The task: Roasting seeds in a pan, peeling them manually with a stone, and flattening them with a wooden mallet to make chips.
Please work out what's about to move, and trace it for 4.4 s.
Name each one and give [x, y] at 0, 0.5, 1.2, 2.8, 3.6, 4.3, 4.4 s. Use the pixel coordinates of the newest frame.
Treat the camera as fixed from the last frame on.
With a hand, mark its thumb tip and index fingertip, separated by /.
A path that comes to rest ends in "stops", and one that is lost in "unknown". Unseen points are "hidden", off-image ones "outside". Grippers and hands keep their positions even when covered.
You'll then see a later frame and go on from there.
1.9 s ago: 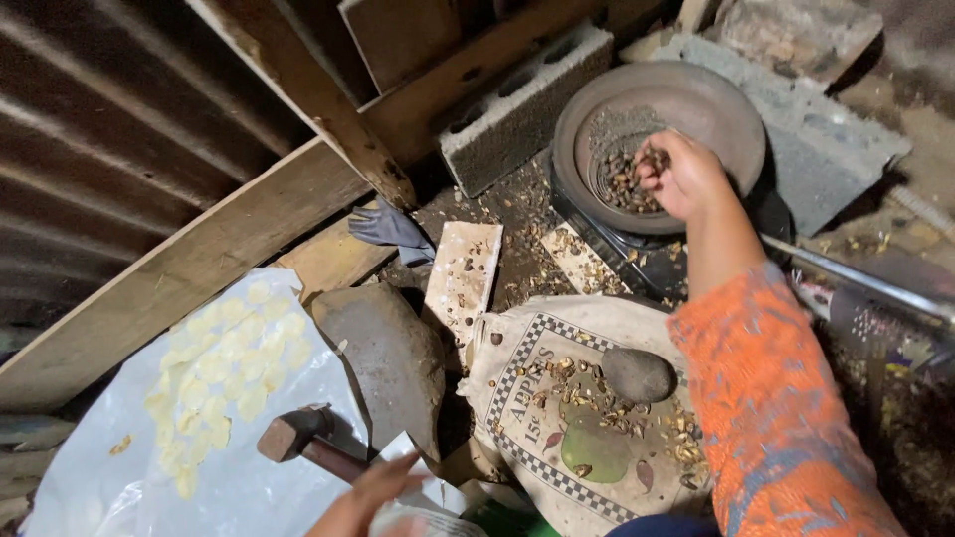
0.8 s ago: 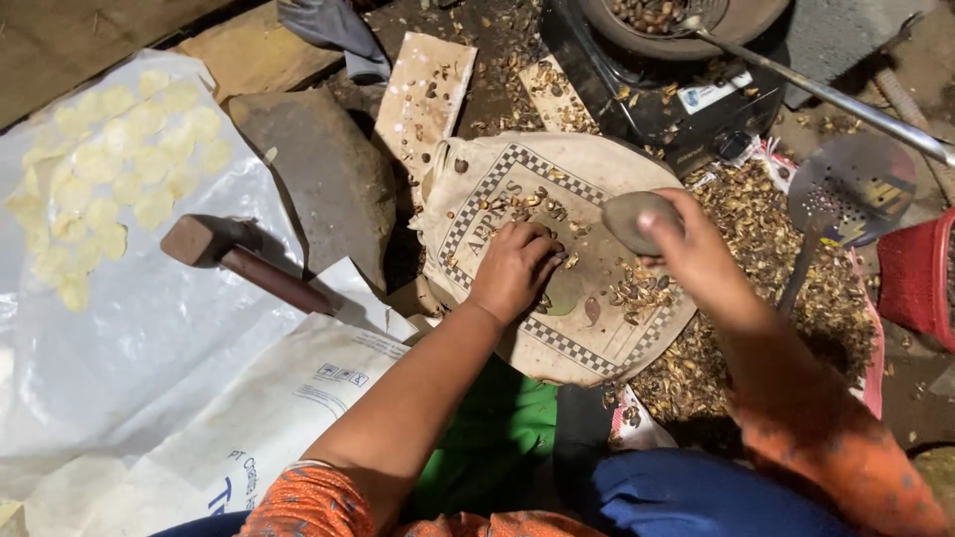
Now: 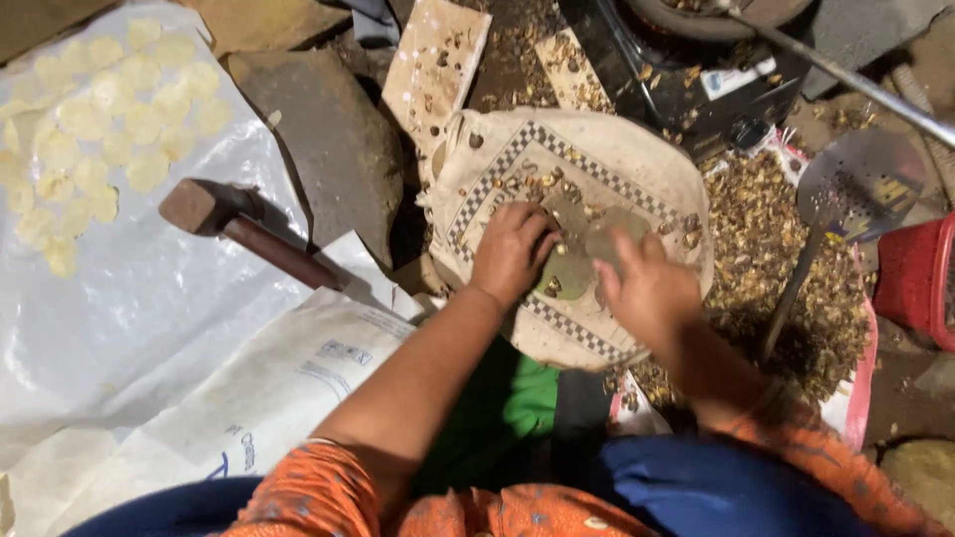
round grey stone: [616, 239] [591, 239] [574, 237] [553, 260] [575, 244] [577, 220] [575, 238]
left hand: [559, 245]/[554, 237] [544, 246]/[543, 229] [534, 249]/[537, 229] [515, 272]/[527, 230] [536, 247]/[536, 225] [538, 245]/[531, 240] [541, 242]/[532, 235]
right hand: [597, 272]/[610, 238] [579, 246]/[589, 210] [565, 252]/[572, 210] [545, 280]/[531, 246] [564, 267]/[568, 226] [568, 243]/[575, 202] [569, 250]/[572, 213]

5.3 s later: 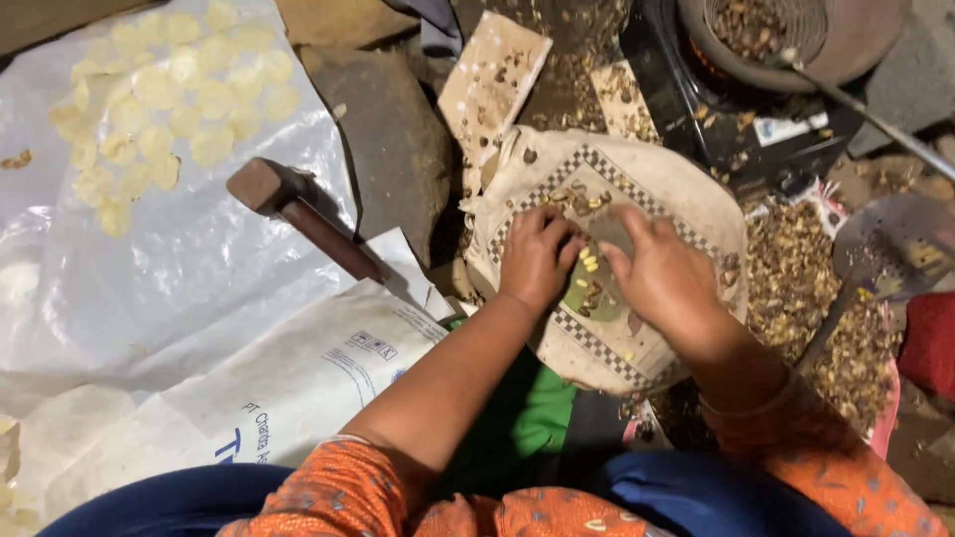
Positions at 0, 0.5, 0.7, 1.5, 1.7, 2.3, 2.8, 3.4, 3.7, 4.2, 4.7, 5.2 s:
round grey stone: [609, 234] [605, 231] [600, 225] [596, 213] [586, 219] [566, 225] [576, 226] [645, 215] [675, 239] [628, 239] [641, 251] [697, 228]
left hand: [575, 248]/[569, 233] [562, 236]/[559, 226] [561, 232]/[556, 221] [543, 242]/[539, 222] [542, 237]/[539, 227] [555, 254]/[527, 206] [552, 255]/[537, 206] [583, 307]/[588, 299] [601, 254]/[606, 244] [616, 337]/[606, 327] [617, 338]/[612, 334] [642, 462]/[632, 439]
right hand: [607, 256]/[611, 221] [603, 242]/[613, 208] [593, 234]/[610, 206] [590, 235]/[592, 200] [578, 232]/[588, 193] [562, 237]/[566, 199] [572, 245]/[575, 207] [632, 247]/[632, 199] [664, 234]/[672, 216] [623, 254]/[637, 217] [625, 256]/[651, 236] [657, 317]/[646, 304]

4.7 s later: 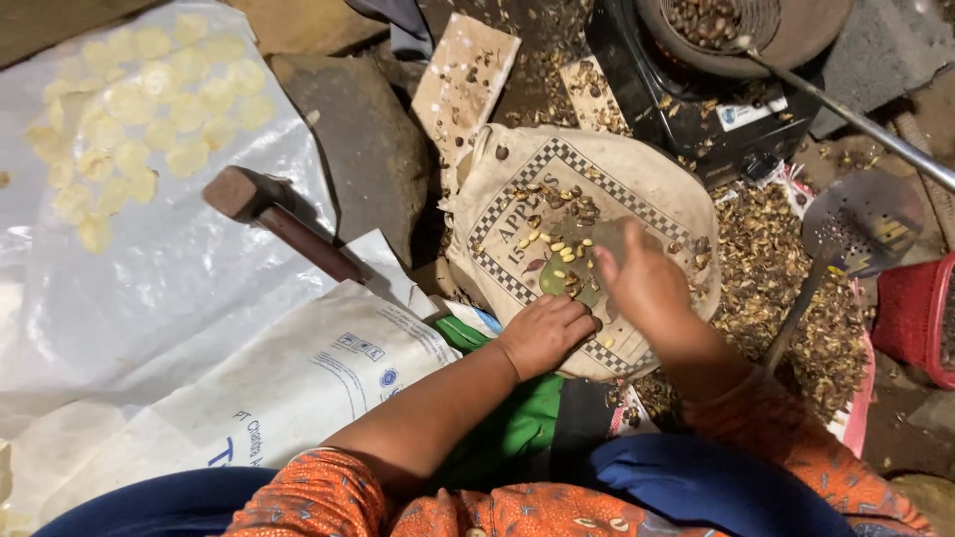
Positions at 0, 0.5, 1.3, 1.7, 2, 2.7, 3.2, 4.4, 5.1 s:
round grey stone: [612, 243] [668, 209] stops
mallet with a wooden handle: [273, 216] [273, 216] [273, 216] [273, 216] [273, 216] [273, 216] [273, 216] [297, 212] [198, 83]
bunch of peeled yellow kernels: [558, 246] [558, 246] [558, 246] [527, 223] [521, 242] [523, 252] [525, 259] [275, 171] hidden
left hand: [594, 331]/[589, 327] [624, 450]/[618, 430] [533, 243]/[539, 224] [524, 208]/[537, 207] [522, 240]/[529, 232] [536, 243]/[534, 230] [521, 221]/[526, 240] [269, 176]/[270, 165] [315, 174]/[305, 149]
right hand: [595, 249]/[619, 227] [632, 307]/[622, 295] [583, 239]/[580, 230] [578, 248]/[571, 241] [563, 241]/[553, 232] [560, 284]/[553, 274] [571, 252]/[562, 238] [327, 236]/[357, 209] [265, 110]/[280, 116]

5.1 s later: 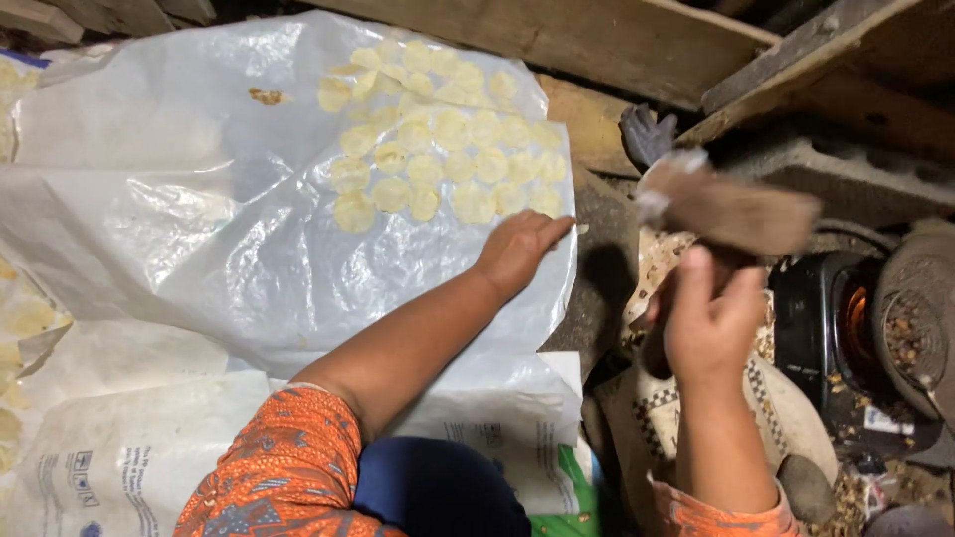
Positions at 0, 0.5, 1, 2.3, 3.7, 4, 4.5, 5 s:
mallet with a wooden handle: [724, 231] [637, 229] [729, 220] [595, 216] [553, 236] [604, 198] [551, 236] [589, 215]
left hand: [555, 244]/[570, 222] [523, 261]/[528, 251] [569, 244]/[563, 241] [525, 235]/[531, 225] [505, 243]/[503, 236] [515, 237]/[519, 212] [482, 257]/[478, 236] [467, 245]/[469, 238]
right hand: [688, 251]/[685, 259] [608, 251]/[639, 255] [672, 253]/[683, 254] [584, 240]/[606, 251] [549, 255]/[579, 261] [576, 233]/[598, 245] [541, 265]/[577, 257] [559, 237]/[587, 239]

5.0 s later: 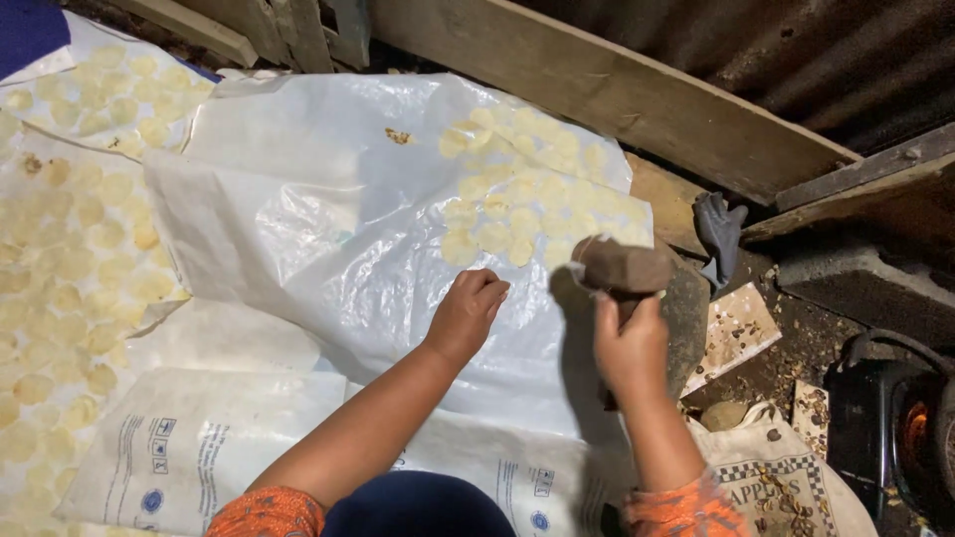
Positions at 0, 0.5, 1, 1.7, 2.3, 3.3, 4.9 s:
mallet with a wooden handle: [624, 279] [665, 256] [659, 245] [541, 275] [526, 260] [568, 378] [703, 443]
translucent plastic sheet with yellow chips: [410, 239] [410, 239] [410, 239] [410, 239] [410, 239] [413, 236] [563, 269]
left hand: [505, 292]/[506, 285] [522, 282]/[519, 272] [521, 283]/[528, 254] [485, 286]/[490, 276] [464, 269]/[469, 264] [484, 287]/[455, 218] [470, 422]/[496, 434]
right hand: [592, 295]/[615, 299] [610, 286]/[610, 302] [623, 272]/[625, 299] [539, 291]/[560, 294] [520, 280]/[547, 282] [544, 396]/[562, 379] [871, 419]/[865, 420]

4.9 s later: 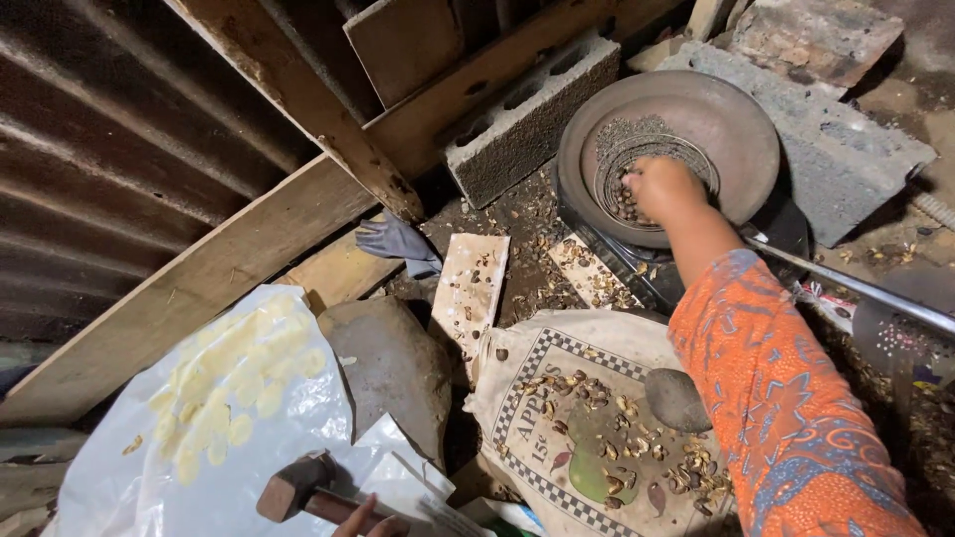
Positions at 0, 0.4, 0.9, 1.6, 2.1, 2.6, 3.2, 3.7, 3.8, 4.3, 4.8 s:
round grey stone: [677, 400] [677, 400] [677, 400] [628, 413] [623, 413] [580, 421] [593, 436] [583, 398] [574, 397] [556, 413] [574, 406]
handful of brown roasted seeds: [631, 182] [548, 346] [607, 402] hidden hidden hidden hidden hidden hidden hidden hidden
left hand: outside/[407, 526] [523, 328]/[563, 325] [615, 409]/[616, 397] [601, 420]/[593, 408] [580, 409]/[577, 397] [562, 419]/[560, 400] [566, 411]/[561, 401] [554, 416]/[548, 403] [553, 412]/[547, 402] [544, 423]/[539, 396] [545, 414]/[541, 399]
right hand: [627, 177]/[635, 176] [600, 269]/[591, 271] [717, 439]/[717, 434] [630, 425]/[635, 384] [608, 425]/[619, 389] [585, 435]/[581, 396] [590, 440]/[592, 402] [577, 409]/[580, 374] [576, 410]/[575, 375] [559, 429]/[557, 388] [567, 417]/[580, 385]

